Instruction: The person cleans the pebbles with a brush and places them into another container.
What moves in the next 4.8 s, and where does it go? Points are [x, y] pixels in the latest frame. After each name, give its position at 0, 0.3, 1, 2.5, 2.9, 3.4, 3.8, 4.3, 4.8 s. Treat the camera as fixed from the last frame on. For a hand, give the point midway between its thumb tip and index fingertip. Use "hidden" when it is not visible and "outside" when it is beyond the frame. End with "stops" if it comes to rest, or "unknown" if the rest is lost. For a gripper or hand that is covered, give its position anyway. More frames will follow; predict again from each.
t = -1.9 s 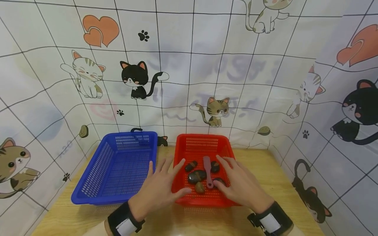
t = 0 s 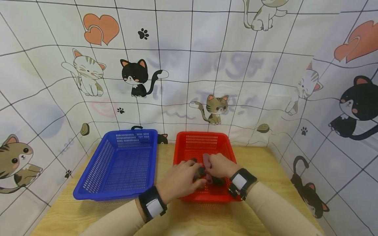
pink scrubbing brush with white bristles: [207, 167] [207, 165] [205, 161] [207, 159] [211, 149] [218, 145] [223, 147] [228, 149] [230, 152]
left hand: [206, 175] [207, 176] [206, 177] [204, 177] [207, 176] [214, 179] [220, 179] [223, 181] [222, 183]
right hand: [208, 172] [207, 172] [207, 173] [213, 168] [217, 157] [224, 151] [230, 153] [234, 155] [236, 157]

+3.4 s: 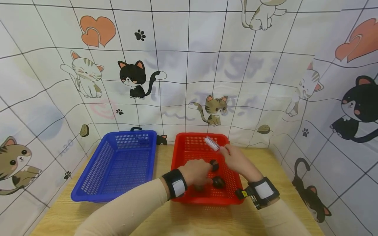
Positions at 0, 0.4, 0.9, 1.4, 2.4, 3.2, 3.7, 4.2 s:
pink scrubbing brush with white bristles: [216, 147] [222, 149] [226, 151] [228, 154] [229, 153] [232, 150] [229, 150] [227, 151]
dark smooth pebble: [219, 182] [219, 182] [220, 182] [221, 183] [219, 181] [213, 167] [210, 163] [203, 161]
left hand: [213, 181] [219, 181] [221, 183] [221, 185] [220, 184] [217, 172] [213, 166] [209, 162]
right hand: [222, 153] [228, 155] [232, 157] [235, 159] [235, 159] [237, 157] [234, 157] [233, 158]

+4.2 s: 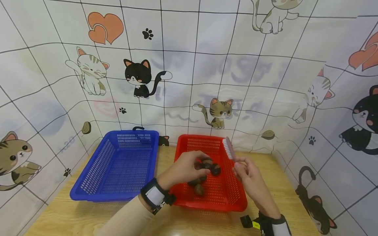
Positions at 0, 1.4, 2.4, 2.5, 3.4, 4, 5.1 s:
pink scrubbing brush with white bristles: [232, 155] [217, 166] [213, 168] stops
dark smooth pebble: [207, 165] [199, 165] [200, 163] [200, 163] [202, 164] [201, 163] [198, 159]
left hand: [212, 166] [204, 161] [204, 161] [205, 162] [206, 162] [204, 161] [201, 158]
right hand: [237, 163] [220, 168] [215, 168] [215, 168] [216, 167] [214, 168] [213, 169]

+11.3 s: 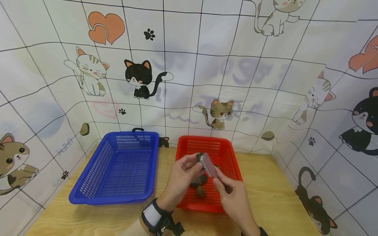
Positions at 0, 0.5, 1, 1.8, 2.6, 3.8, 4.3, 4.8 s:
pink scrubbing brush with white bristles: [212, 171] [214, 166] [211, 166] [218, 165] [217, 165] [214, 169] stops
right hand: [215, 173] [217, 168] [214, 169] [222, 167] [220, 168] [217, 171] stops

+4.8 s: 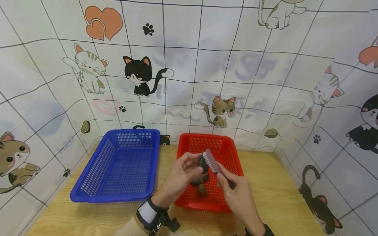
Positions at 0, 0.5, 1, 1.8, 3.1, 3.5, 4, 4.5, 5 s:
dark smooth pebble: [203, 164] [202, 164] [200, 162] [199, 162] [196, 158] [202, 164] [198, 160] [201, 164] [198, 161]
left hand: [204, 162] [203, 162] [201, 160] [200, 160] [197, 157] [203, 161] [198, 158] [203, 161] [201, 160]

